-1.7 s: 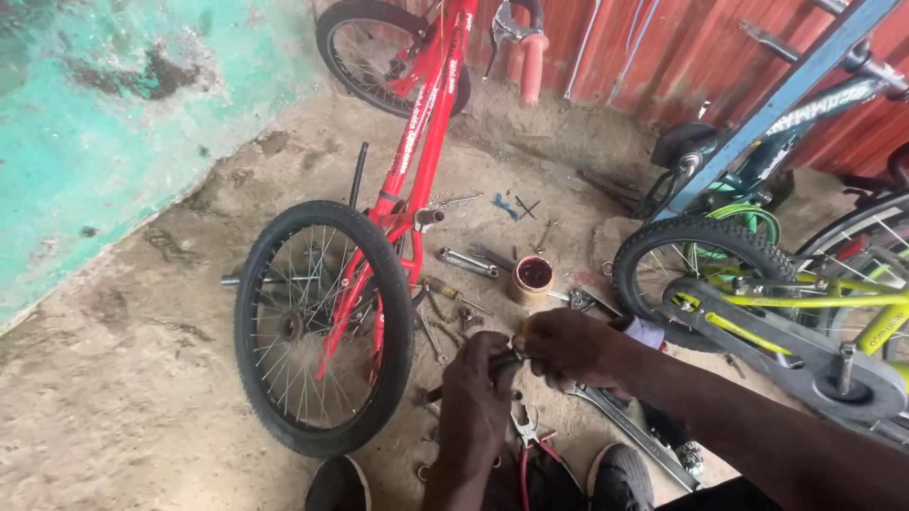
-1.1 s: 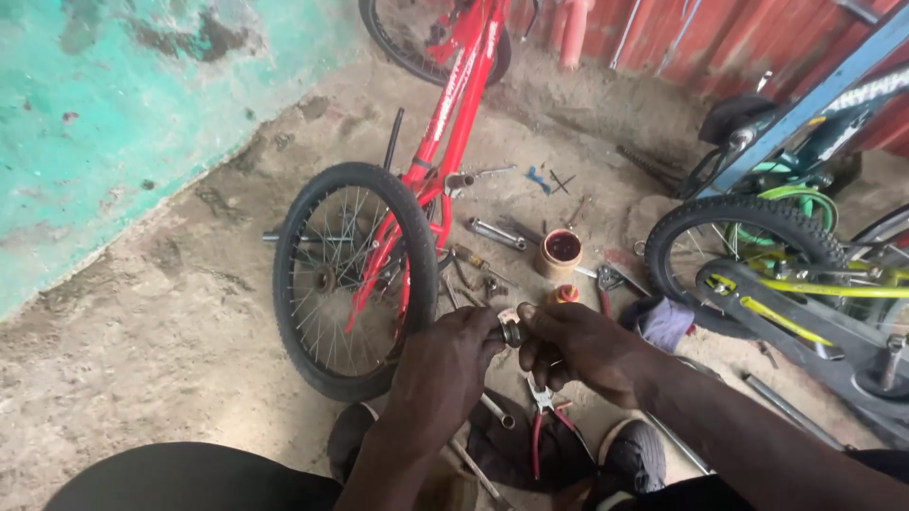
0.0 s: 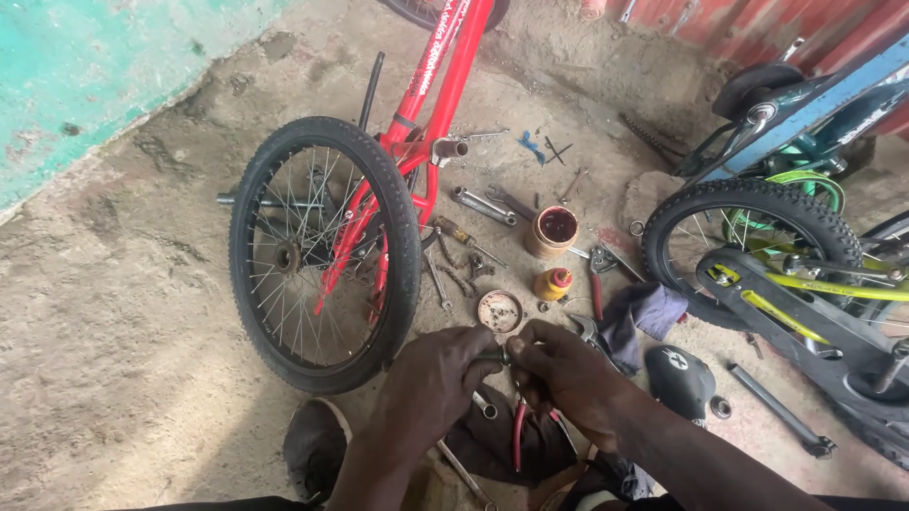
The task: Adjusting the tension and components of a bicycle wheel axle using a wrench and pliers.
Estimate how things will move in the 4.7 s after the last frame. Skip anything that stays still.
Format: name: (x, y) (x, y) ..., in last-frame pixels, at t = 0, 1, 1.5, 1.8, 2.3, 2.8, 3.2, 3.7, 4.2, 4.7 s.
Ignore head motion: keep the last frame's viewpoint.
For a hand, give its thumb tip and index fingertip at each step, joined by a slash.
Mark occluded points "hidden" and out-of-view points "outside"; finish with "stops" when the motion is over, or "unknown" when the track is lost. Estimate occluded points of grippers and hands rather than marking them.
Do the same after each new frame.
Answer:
threaded steel wheel axle: (490, 352) (475, 330) (441, 307) (446, 308) (449, 310) (449, 337) (494, 378) (502, 371) (495, 365) (519, 316)
left hand: (491, 367)/(484, 357) (479, 342)/(484, 322) (466, 309)/(473, 296) (474, 317)/(478, 306) (464, 307)/(467, 302) (465, 332)/(482, 353) (486, 394)/(483, 342) (497, 391)/(496, 386) (500, 376)/(507, 355) (505, 307)/(523, 297)
right hand: (514, 343)/(519, 363) (520, 313)/(515, 356) (513, 327)/(504, 346) (502, 346)/(500, 323) (505, 357)/(507, 325) (492, 389)/(492, 413) (522, 381)/(526, 412) (518, 358)/(517, 387) (514, 355)/(516, 368) (554, 355)/(550, 348)

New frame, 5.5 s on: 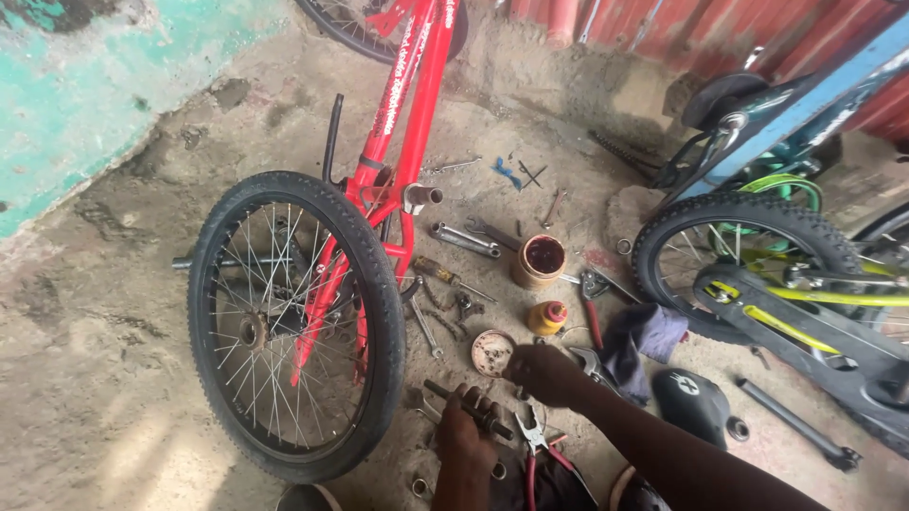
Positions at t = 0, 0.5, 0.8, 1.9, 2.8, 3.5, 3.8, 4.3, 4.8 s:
threaded steel wheel axle: (467, 409) (457, 403) (461, 414) (491, 409) (441, 323) (463, 360) (482, 356) (485, 372) (458, 370)
dark axle cone nut: (466, 302) (467, 302) hidden hidden (529, 330) (560, 384) (573, 393) (582, 390) (566, 402)
left hand: (458, 390)/(462, 387) (447, 388)/(453, 376) (451, 389)/(457, 382) (491, 395)/(495, 387) (449, 338)/(440, 308) (485, 381)/(466, 331) (507, 377)/(486, 323) (491, 375)/(502, 345) (468, 384)/(474, 338)
right hand: (512, 375)/(513, 375) (469, 305)/(467, 300) (522, 350)/(536, 346) (542, 343)/(553, 339) (532, 337)/(515, 298) (570, 373)/(537, 353) (567, 374)/(546, 358) (561, 395)/(540, 366) (555, 374)/(550, 361)

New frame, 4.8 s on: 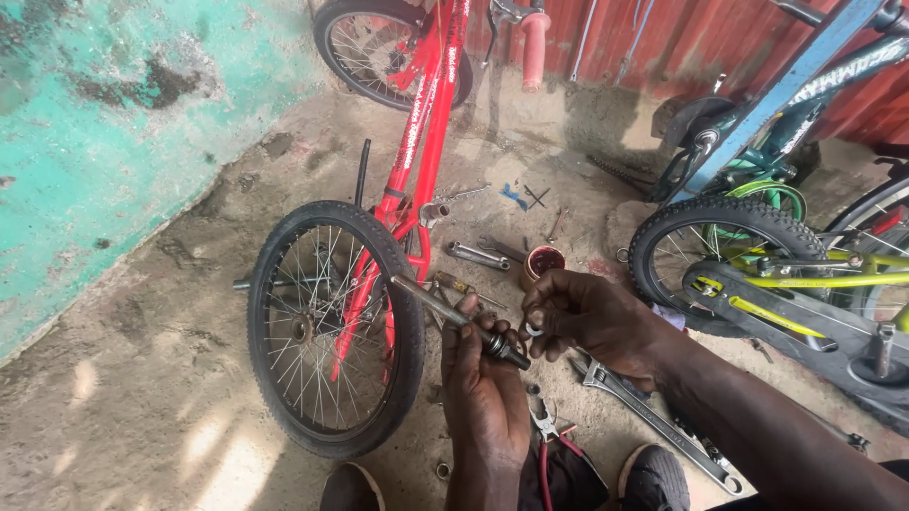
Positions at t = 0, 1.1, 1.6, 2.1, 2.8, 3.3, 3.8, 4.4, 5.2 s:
threaded steel wheel axle: (460, 321) (465, 322) (470, 320) (468, 317) (473, 325) (479, 316) (480, 316) (474, 314) (467, 342)
dark axle cone nut: (534, 325) (520, 331) (527, 328) (548, 307) (523, 316) (532, 308) (547, 297) (544, 309) hidden
left hand: (467, 329)/(472, 298) (467, 324)/(475, 289) (475, 328)/(474, 296) (477, 328)/(476, 294) (468, 330)/(477, 303) (493, 324)/(494, 294) (494, 324)/(490, 292) (494, 324)/(489, 290) (470, 331)/(475, 329)
right hand: (535, 321)/(531, 313) (528, 335)/(514, 328) (535, 337)/(524, 326) (533, 332)/(525, 327) (535, 324)/(521, 310) (539, 310)/(525, 299) (546, 303)/(529, 286) (545, 307)/(531, 305) (534, 365)/(511, 324)

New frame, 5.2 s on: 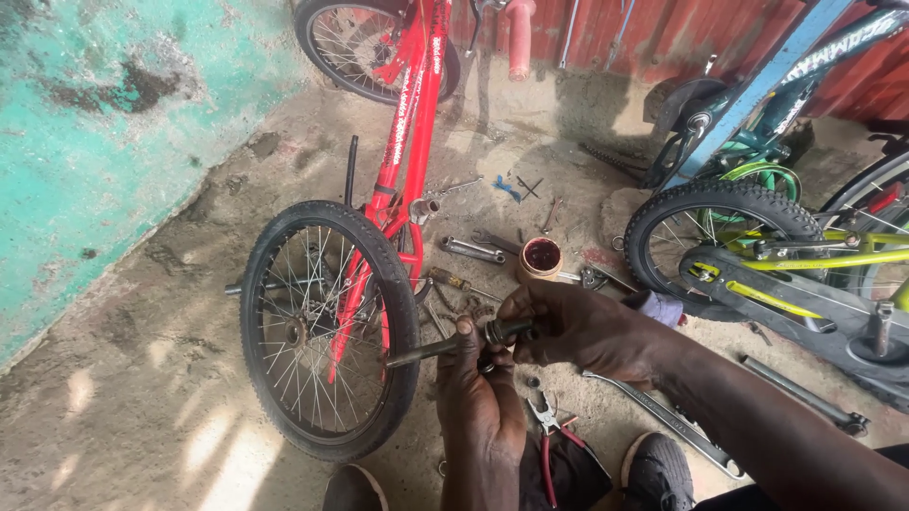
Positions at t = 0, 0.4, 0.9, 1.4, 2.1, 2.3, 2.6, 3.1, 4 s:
threaded steel wheel axle: (460, 342) (465, 321) (459, 327) (460, 323) (460, 319) (459, 319) (486, 324) (491, 340) (472, 346)
dark axle cone nut: hidden hidden hidden hidden (553, 314) (556, 290) (543, 282) (545, 307) (498, 344)
left hand: (462, 330)/(467, 327) (510, 326)/(485, 299) (526, 335)/(480, 309) (526, 343)/(483, 310) (457, 325)/(467, 305) (461, 324)/(476, 313) (472, 321)/(513, 325) (479, 332)/(507, 346) (447, 326)/(473, 351)
right hand: (528, 363)/(503, 322) (530, 337)/(511, 303) (524, 341)/(516, 317) (532, 341)/(518, 308) (552, 339)/(537, 313) (556, 307)/(545, 289) (546, 294)/(531, 277) (540, 284)/(517, 284) (517, 363)/(506, 348)

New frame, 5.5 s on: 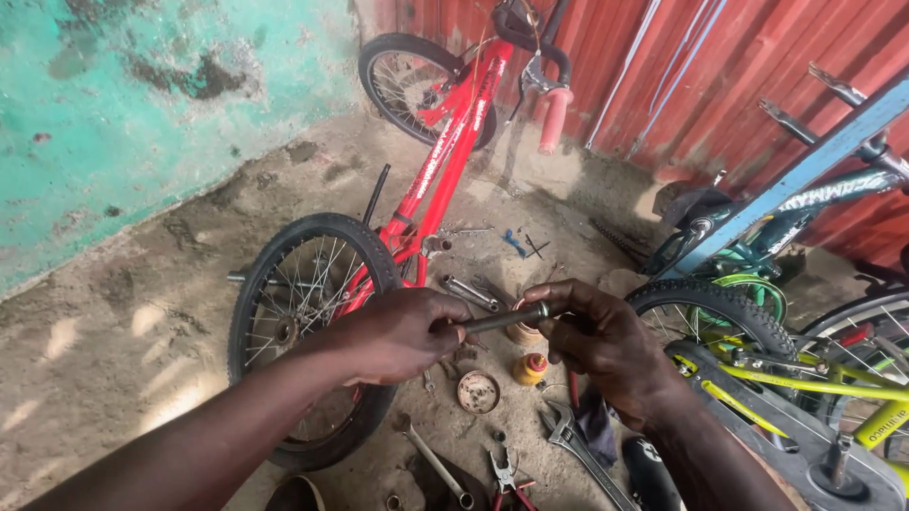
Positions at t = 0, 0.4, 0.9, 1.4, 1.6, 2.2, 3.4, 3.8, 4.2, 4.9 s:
threaded steel wheel axle: (480, 324) (467, 323) (468, 284) (491, 305) (490, 313) (468, 312) (452, 325) (459, 314) (466, 285) (452, 332)
dark axle cone nut: (544, 309) (534, 314) (556, 281) (557, 306) (549, 312) (516, 319) (512, 325) (504, 339) (513, 330) (502, 328)
left hand: (454, 336)/(458, 353) (443, 327)/(443, 349) (475, 283)/(494, 299) (495, 308)/(509, 318) (488, 322)/(503, 330) (462, 319)/(485, 328) (458, 315)/(472, 337) (462, 309)/(471, 324) (467, 270)/(486, 272) (471, 324)/(471, 311)
right hand: (542, 337)/(526, 306) (537, 339)/(517, 308) (558, 297)/(543, 274) (562, 327)/(550, 304) (552, 335)/(546, 317) (522, 336)/(511, 322) (519, 344)/(503, 330) (506, 358)/(488, 337) (509, 348)/(500, 330) (509, 350)/(495, 325)

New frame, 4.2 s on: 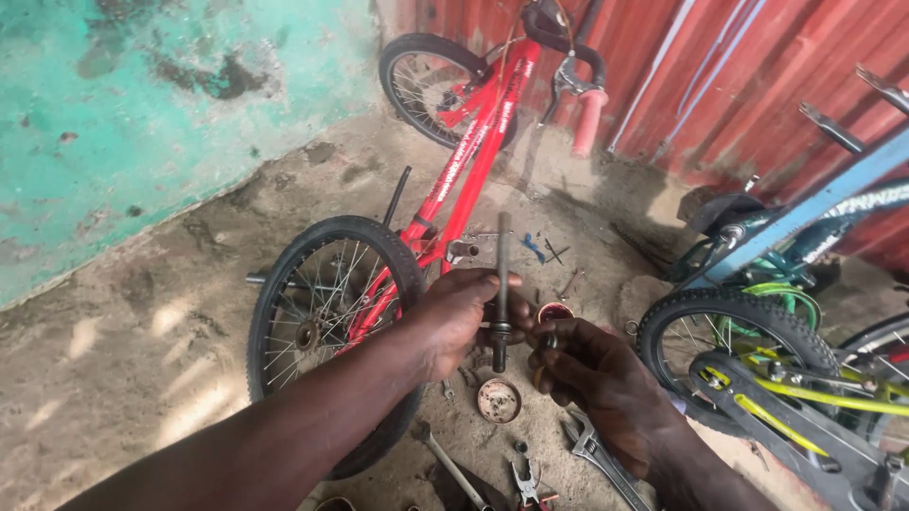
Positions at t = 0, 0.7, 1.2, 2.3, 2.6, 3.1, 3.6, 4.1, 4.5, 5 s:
threaded steel wheel axle: (501, 294) (487, 341) (452, 364) (502, 476) (491, 448) (487, 330) (465, 352) (464, 353) (499, 354) (512, 348)
left hand: (503, 278)/(521, 280) (508, 334)/(506, 320) (466, 354)/(465, 349) (509, 475)/(515, 472) (499, 442)/(507, 443) (494, 311)/(491, 312) (485, 347)/(474, 345) (486, 346)/(471, 344) (507, 358)/(522, 364) (507, 362)/(509, 355)
right hand: (546, 359)/(536, 340) (546, 361)/(531, 335) (531, 395)/(529, 386) (569, 480)/(566, 472) (590, 423)/(574, 417) (590, 384)/(577, 374) (566, 394)/(567, 398) (557, 398)/(551, 398) (606, 368)/(589, 369) (609, 347)/(597, 347)

